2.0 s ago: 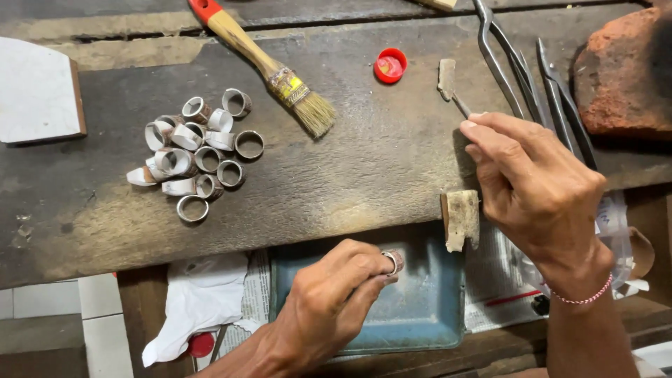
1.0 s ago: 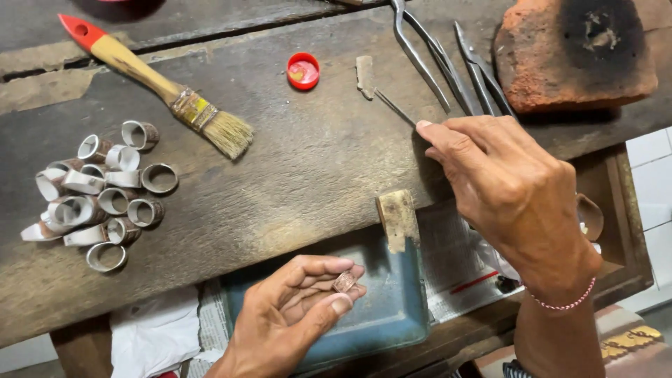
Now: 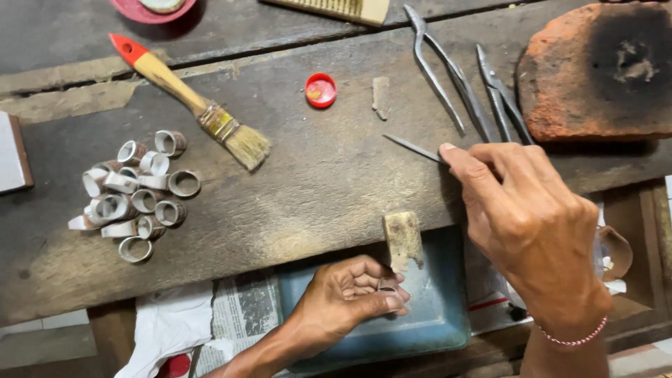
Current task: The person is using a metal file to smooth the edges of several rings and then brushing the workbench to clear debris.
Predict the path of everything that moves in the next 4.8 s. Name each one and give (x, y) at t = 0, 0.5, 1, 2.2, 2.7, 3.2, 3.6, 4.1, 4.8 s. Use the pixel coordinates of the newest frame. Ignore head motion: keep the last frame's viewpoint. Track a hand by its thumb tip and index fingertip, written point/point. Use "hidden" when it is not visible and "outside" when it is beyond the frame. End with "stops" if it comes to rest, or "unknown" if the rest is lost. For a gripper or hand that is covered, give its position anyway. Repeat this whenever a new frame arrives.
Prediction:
slim metal needle file: (420, 151) (417, 147) (421, 148) (427, 152) (426, 244) (389, 264) (391, 263) (391, 265) (399, 279)
left hand: (399, 300)/(393, 289) outside outside (386, 300)/(397, 286) (382, 287)/(386, 275) (384, 292)/(385, 281) (384, 287)/(386, 276) (389, 292)/(390, 275) (384, 289)/(391, 284)
right hand: (469, 157)/(446, 150) (446, 155)/(441, 146) (445, 154)/(440, 143) (468, 163)/(444, 147) (465, 281)/(447, 247) (428, 295)/(409, 278) (423, 299)/(408, 275) (420, 298)/(407, 275) (439, 313)/(422, 290)

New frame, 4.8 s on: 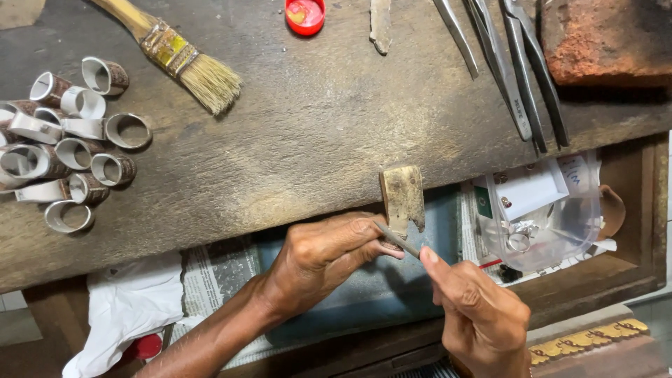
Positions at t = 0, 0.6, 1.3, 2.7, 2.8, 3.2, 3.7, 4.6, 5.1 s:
slim metal needle file: (402, 244) (394, 247) (382, 234) (400, 230) (403, 240) (371, 229) (394, 241) (385, 223) (400, 244)
left hand: (388, 254)/(395, 248) (383, 252)/(392, 237) (381, 253)/(391, 237) (381, 252)/(387, 235) (381, 254)/(387, 235) (376, 248)/(382, 234) (376, 248)/(380, 247) (383, 254)/(388, 239) (378, 249)/(383, 236)
right hand: (447, 279)/(429, 254) (456, 276)/(422, 259) (441, 267)/(410, 246) (454, 271)/(431, 250) (462, 275)/(431, 258) (444, 264)/(400, 241) (465, 275)/(420, 255) (454, 253)/(416, 239) (472, 273)/(429, 256)

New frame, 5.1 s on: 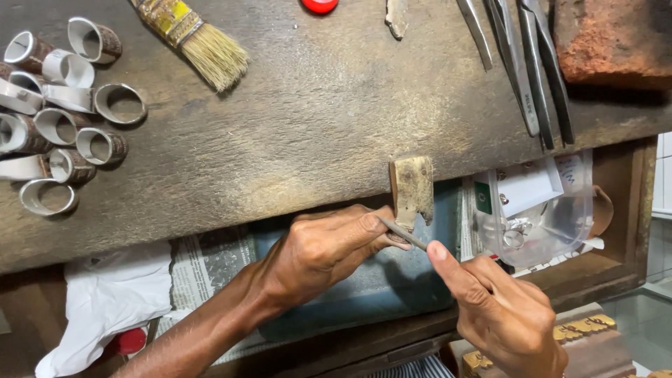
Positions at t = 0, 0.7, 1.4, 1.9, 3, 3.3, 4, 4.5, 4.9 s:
slim metal needle file: (407, 236) (389, 228) (400, 238) (392, 218) (390, 228) (409, 241) (399, 231) (400, 230) (411, 239)
right hand: (480, 267)/(439, 249) (461, 256)/(417, 240) (472, 261)/(432, 250) (467, 251)/(426, 235) (470, 258)/(423, 240) (485, 272)/(442, 257) (474, 264)/(427, 246) (481, 267)/(428, 245) (493, 280)/(442, 258)

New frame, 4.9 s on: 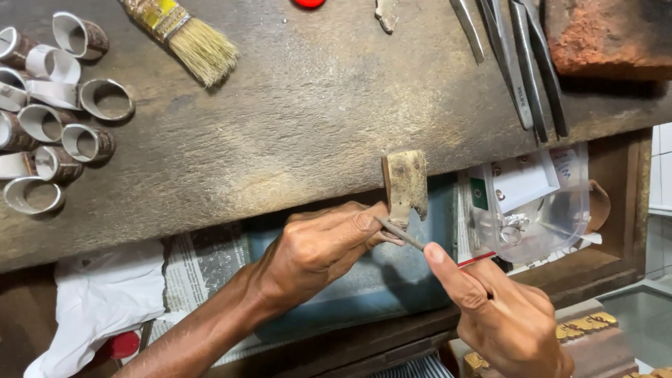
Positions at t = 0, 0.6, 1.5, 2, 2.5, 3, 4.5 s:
slim metal needle file: (404, 236) (383, 215) (402, 234) (404, 240) (389, 220) (390, 226) (393, 225)
left hand: (377, 236)/(381, 221) (382, 237)/(384, 229) (377, 237)/(385, 219) (382, 240)/(392, 214) (391, 240)/(395, 233) (382, 236)/(383, 235) (385, 238)/(385, 240)
right hand: (487, 276)/(436, 255) (472, 251)/(412, 230) (487, 272)/(432, 251) (478, 274)/(434, 254) (465, 261)/(420, 237) (465, 265)/(419, 242) (462, 266)/(423, 241)

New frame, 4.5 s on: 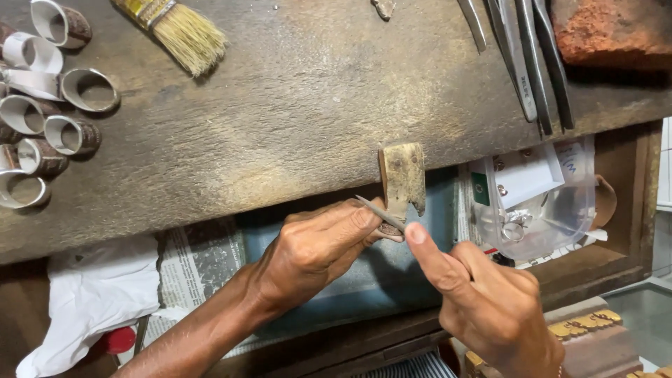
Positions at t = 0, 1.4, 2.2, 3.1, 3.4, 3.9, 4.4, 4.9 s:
slim metal needle file: (386, 216) (397, 227) (395, 212) (376, 204) (388, 222) (380, 223) (380, 217) (380, 216)
right hand: (458, 257)/(417, 232) (481, 259)/(430, 239) (463, 253)/(429, 230) (461, 241)/(409, 218) (467, 255)/(417, 235) (462, 255)/(411, 237) (465, 250)/(410, 230) (453, 252)/(410, 229)

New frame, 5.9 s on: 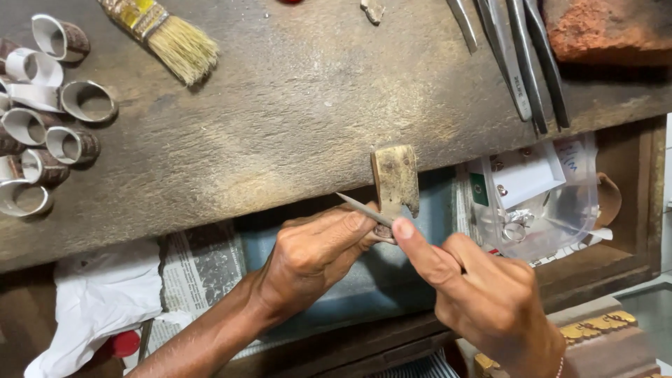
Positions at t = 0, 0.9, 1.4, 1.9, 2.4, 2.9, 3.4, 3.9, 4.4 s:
slim metal needle file: (372, 213) (389, 229) (384, 222) (382, 221) (371, 215) (371, 209) (367, 205) (413, 230) (415, 244)
patterned silver ring: (383, 231) (386, 231) (387, 232) (389, 234) (385, 232) (389, 231) (387, 230) (396, 240) (397, 250)
left hand: (376, 234)/(381, 223) (378, 235)/(385, 230) (381, 235)/(384, 229) (381, 237)/(385, 223) (377, 236)/(382, 220) (382, 236)/(380, 234) (382, 237)/(388, 223) (397, 258)/(401, 247) (398, 267)/(399, 246)
right hand: (454, 247)/(402, 226) (463, 258)/(422, 239) (464, 253)/(416, 235) (461, 255)/(414, 234) (440, 247)/(405, 229) (454, 244)/(407, 219) (456, 245)/(405, 216) (423, 253)/(424, 228) (420, 256)/(420, 251)

